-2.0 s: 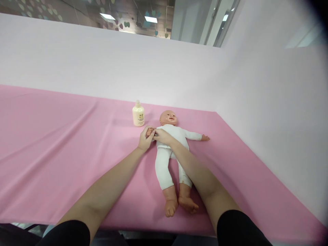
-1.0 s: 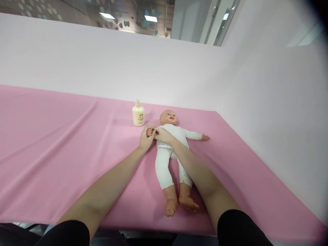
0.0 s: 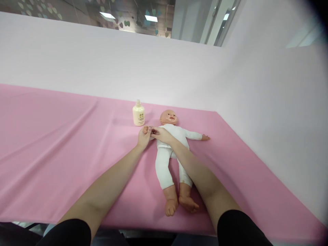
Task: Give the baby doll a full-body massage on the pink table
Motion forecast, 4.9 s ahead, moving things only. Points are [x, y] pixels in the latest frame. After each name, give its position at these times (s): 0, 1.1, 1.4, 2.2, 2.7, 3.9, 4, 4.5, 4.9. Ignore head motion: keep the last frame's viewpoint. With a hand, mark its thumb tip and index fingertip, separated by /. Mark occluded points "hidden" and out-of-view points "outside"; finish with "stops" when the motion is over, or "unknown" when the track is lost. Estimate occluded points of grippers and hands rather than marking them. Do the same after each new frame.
right hand: [150, 136]/[147, 133] [150, 136]/[147, 134] [150, 135]/[147, 132] [152, 136]/[149, 134] [152, 136]/[147, 127] [150, 137]/[146, 130] [150, 137]/[146, 130] [151, 139]/[148, 134] [159, 157]/[154, 149]

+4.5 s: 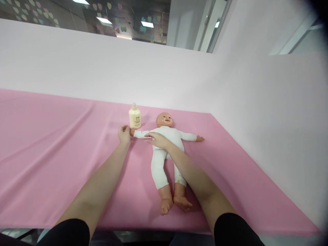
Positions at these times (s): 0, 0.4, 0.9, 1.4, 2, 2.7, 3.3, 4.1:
left hand: [129, 127]/[127, 126] [127, 134]/[128, 129] [147, 145]/[149, 143] [159, 149]/[167, 150] [167, 164]/[175, 163] unknown
right hand: [146, 141]/[144, 137] [154, 158]/[150, 151] [158, 178]/[161, 155] [165, 168]/[166, 147] [173, 165]/[170, 151] [163, 193]/[164, 187] [174, 199]/[163, 189] [162, 198]/[161, 190]

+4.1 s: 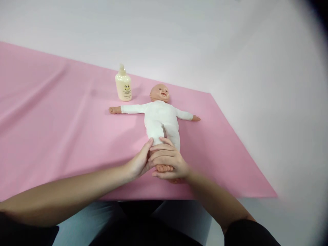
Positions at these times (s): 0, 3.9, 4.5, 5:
left hand: [155, 139]/[169, 142] [157, 143]/[164, 143] [147, 131]/[160, 142] [156, 136]/[153, 133]
right hand: [151, 176]/[150, 167] [153, 169]/[157, 133] [156, 170]/[149, 153] [173, 135]/[169, 130]

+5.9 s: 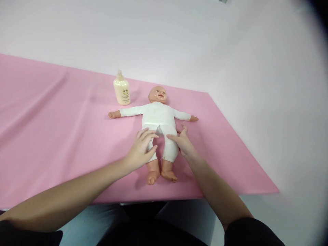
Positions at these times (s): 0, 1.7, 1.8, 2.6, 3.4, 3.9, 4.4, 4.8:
left hand: [155, 146]/[159, 140] [161, 165]/[167, 143] [163, 173]/[168, 143] [165, 171]/[171, 143] [158, 165]/[168, 147] [156, 152]/[164, 142] [158, 153]/[166, 146] [159, 156]/[167, 148]
right hand: [167, 134]/[184, 124] [159, 169]/[161, 165] [161, 171]/[162, 165] [166, 166]/[156, 165] [157, 171]/[162, 145] [162, 155]/[159, 152] [155, 174]/[162, 158] [170, 177]/[164, 161]

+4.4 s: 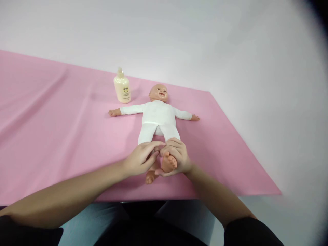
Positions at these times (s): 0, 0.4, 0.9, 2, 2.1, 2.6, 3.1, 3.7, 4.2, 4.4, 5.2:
left hand: [157, 152]/[166, 145] [158, 155]/[167, 147] [165, 170]/[170, 144] [156, 154]/[164, 136] [157, 155]/[165, 137] [160, 159]/[167, 141] [163, 180]/[167, 143] [166, 177]/[169, 145] [165, 175]/[169, 144] [165, 176]/[169, 145] [163, 171]/[168, 143]
right hand: [155, 173]/[162, 158] [169, 177]/[163, 160] [178, 166]/[162, 162] [162, 157]/[158, 152] [164, 154]/[160, 149] [164, 156]/[163, 156] [157, 175]/[164, 156] [159, 175]/[164, 161] [160, 171]/[165, 161] [158, 173]/[165, 162] [158, 167]/[164, 161]

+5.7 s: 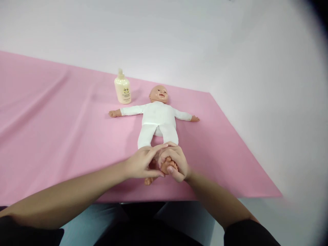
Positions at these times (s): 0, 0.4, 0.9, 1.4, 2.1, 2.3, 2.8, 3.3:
left hand: [164, 177]/[169, 145] [164, 174]/[169, 145] [165, 177]/[170, 144] [166, 177]/[170, 146] [166, 181]/[172, 149] [164, 181]/[172, 148] [152, 147]/[160, 144] [155, 146]/[160, 146]
right hand: [167, 169]/[164, 165] [165, 165]/[163, 165] [169, 166]/[163, 167] [172, 162]/[161, 169] [168, 160]/[160, 174] [164, 164]/[162, 174] [152, 171]/[158, 174] [150, 166]/[155, 172]

